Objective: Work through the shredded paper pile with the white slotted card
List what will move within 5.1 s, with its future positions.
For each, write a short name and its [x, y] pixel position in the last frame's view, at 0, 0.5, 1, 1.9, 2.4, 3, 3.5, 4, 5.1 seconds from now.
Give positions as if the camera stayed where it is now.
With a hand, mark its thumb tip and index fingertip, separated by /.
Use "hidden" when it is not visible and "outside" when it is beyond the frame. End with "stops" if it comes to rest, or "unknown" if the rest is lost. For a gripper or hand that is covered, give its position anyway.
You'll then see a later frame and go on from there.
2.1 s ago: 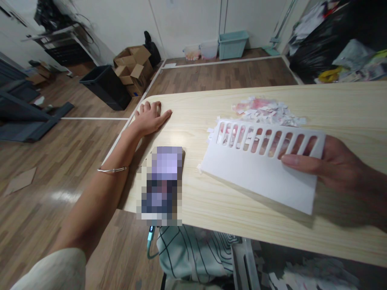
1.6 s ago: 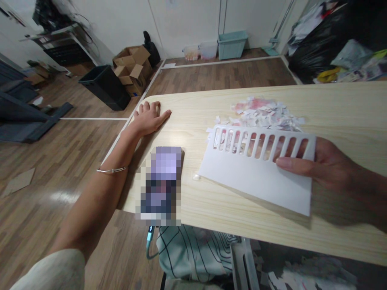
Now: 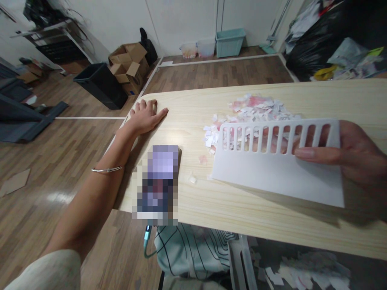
white slotted plastic card: [277, 160] [273, 159] [296, 180] [324, 205] [322, 204] [251, 158] [243, 167] [245, 169] [247, 169]
right hand: [271, 153]/[283, 151] [270, 150]/[286, 151] [285, 153]/[302, 162] [322, 168]/[314, 180] [328, 173]/[316, 179] [257, 169]/[278, 183] [251, 188]/[259, 179] [250, 190]/[265, 185] [249, 184]/[260, 176]

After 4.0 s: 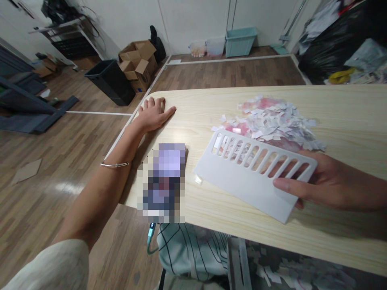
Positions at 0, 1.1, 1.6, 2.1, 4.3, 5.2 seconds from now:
white slotted plastic card: [255, 173] [257, 173] [260, 182] [252, 179] [259, 202] [262, 203]
right hand: [260, 196]/[275, 192] [259, 190]/[270, 181] [269, 193]/[274, 188] [262, 189]/[256, 182] [272, 207]/[319, 205] [275, 211]/[324, 204]

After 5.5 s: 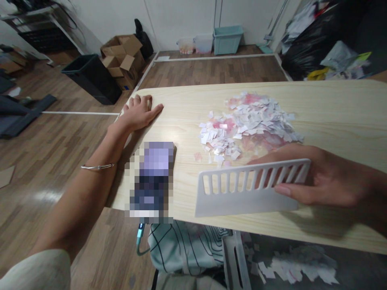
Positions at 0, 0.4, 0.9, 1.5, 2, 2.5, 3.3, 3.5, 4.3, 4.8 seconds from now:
white slotted plastic card: [252, 189] [258, 181] [260, 177] [268, 158] [265, 152] [264, 154] [266, 140] [270, 143] [283, 152] [289, 161]

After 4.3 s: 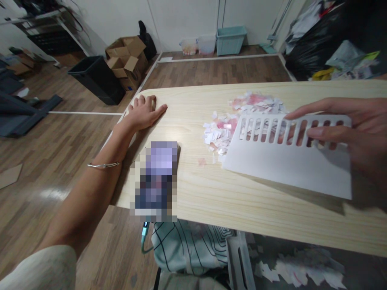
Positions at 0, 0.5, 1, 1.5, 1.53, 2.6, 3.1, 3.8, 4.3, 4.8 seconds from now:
white slotted plastic card: [289, 153] [295, 162] [282, 152] [290, 165] [292, 166] [314, 160] [315, 162] [315, 161] [314, 160] [312, 159]
right hand: [296, 129]/[285, 123] [283, 129]/[282, 129] [290, 129]/[281, 124] [278, 138]/[279, 137] [280, 139]/[280, 138] [309, 117]/[306, 133] [314, 112]/[307, 130] [310, 110]/[305, 131] [316, 116]/[306, 130] [318, 113]/[308, 128]

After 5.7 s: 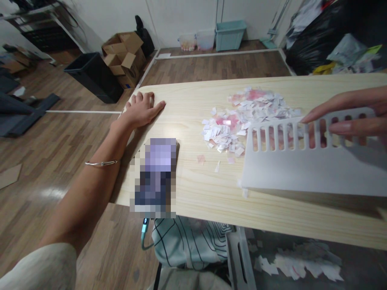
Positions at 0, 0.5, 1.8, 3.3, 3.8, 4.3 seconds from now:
white slotted plastic card: [316, 155] [320, 154] [304, 160] [282, 190] [279, 191] [298, 186]
right hand: [317, 107]/[313, 124] [309, 102]/[312, 123] [288, 114]/[296, 126] [279, 152]/[271, 157] [269, 154]/[267, 164] [284, 147]/[294, 160]

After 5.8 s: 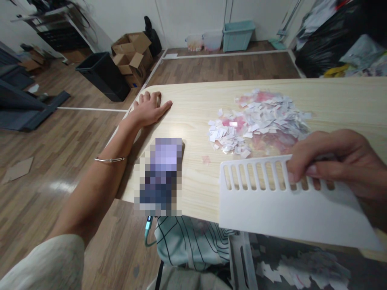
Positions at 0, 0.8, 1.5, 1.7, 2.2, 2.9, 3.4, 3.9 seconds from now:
white slotted plastic card: [290, 201] [306, 193] [303, 195] [298, 194] [310, 191] [311, 177] [307, 169] [320, 172]
right hand: [283, 164]/[295, 178] [291, 150]/[320, 171] [287, 156]/[310, 170] [287, 157]/[303, 171] [304, 156]/[316, 165] [297, 138]/[319, 159] [303, 129]/[326, 150] [307, 127]/[329, 151]

